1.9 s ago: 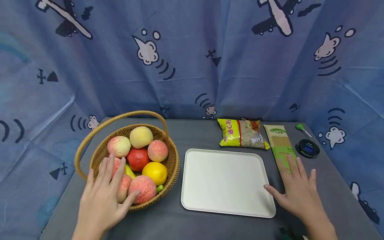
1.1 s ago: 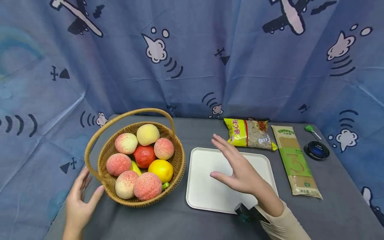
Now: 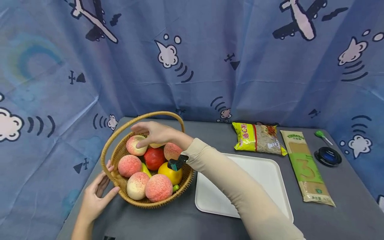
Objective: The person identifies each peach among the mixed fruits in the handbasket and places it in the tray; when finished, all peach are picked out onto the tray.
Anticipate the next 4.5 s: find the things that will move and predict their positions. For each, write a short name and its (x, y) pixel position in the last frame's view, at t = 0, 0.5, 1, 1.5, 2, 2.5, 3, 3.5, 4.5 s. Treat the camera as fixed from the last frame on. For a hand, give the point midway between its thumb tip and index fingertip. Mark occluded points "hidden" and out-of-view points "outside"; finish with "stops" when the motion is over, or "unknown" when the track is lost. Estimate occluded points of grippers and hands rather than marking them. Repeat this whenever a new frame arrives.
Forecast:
pink and cream peach: (136, 145) (135, 146) (136, 146) (136, 146) (136, 146) (133, 141) (135, 141) (152, 147) (212, 150)
right hand: (141, 137) (138, 138) (141, 140) (140, 143) (141, 144) (139, 139) (142, 139) (162, 146) (221, 150)

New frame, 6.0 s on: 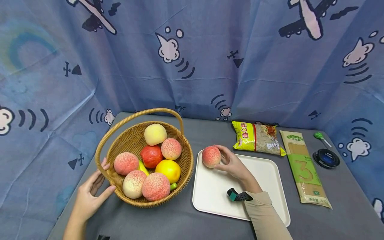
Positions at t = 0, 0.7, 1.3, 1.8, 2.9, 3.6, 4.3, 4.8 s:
right hand: (220, 156) (219, 160) (221, 156) (223, 150) (178, 143) (152, 140) (132, 149) (133, 154)

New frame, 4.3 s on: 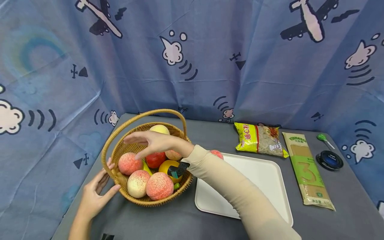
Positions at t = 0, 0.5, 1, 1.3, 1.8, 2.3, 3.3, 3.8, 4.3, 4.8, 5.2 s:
pink peach: (130, 163) (130, 163) (130, 164) (130, 164) (131, 164) (131, 162) (138, 150) (157, 149) (181, 151) (215, 150) (230, 150)
right hand: (136, 149) (137, 154) (136, 159) (137, 160) (138, 161) (137, 160) (144, 149) (164, 148) (191, 150) (223, 149) (239, 149)

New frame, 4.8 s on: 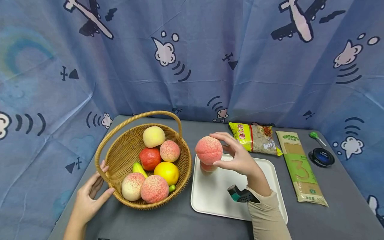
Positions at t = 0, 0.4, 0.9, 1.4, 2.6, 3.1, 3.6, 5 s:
pink peach: (209, 150) (225, 150) (233, 154) (232, 161) stops
right hand: (217, 149) (233, 149) (240, 152) (239, 157) (238, 158) (240, 158) (239, 153) (168, 138)

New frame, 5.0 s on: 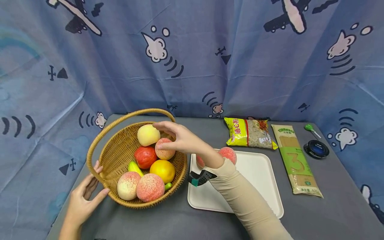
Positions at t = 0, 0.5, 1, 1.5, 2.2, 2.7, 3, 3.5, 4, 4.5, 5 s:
pale yellow peach: (148, 135) (148, 135) (147, 136) (147, 135) (139, 138) (139, 138) (139, 139) (138, 139) (136, 140) (135, 138) (155, 145)
right hand: (162, 136) (146, 123) (149, 126) (150, 128) (150, 133) (148, 131) (146, 131) (145, 133) (142, 135) (144, 134) (165, 142)

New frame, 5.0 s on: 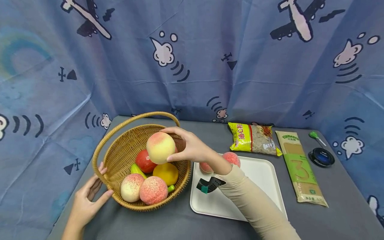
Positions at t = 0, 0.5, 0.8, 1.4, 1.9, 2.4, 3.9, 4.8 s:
pale yellow peach: (161, 147) (208, 147) (234, 151) (256, 162) (257, 165) stops
right hand: (170, 145) (218, 145) (244, 150) (265, 160) (266, 163) (266, 165) (236, 165) (181, 170)

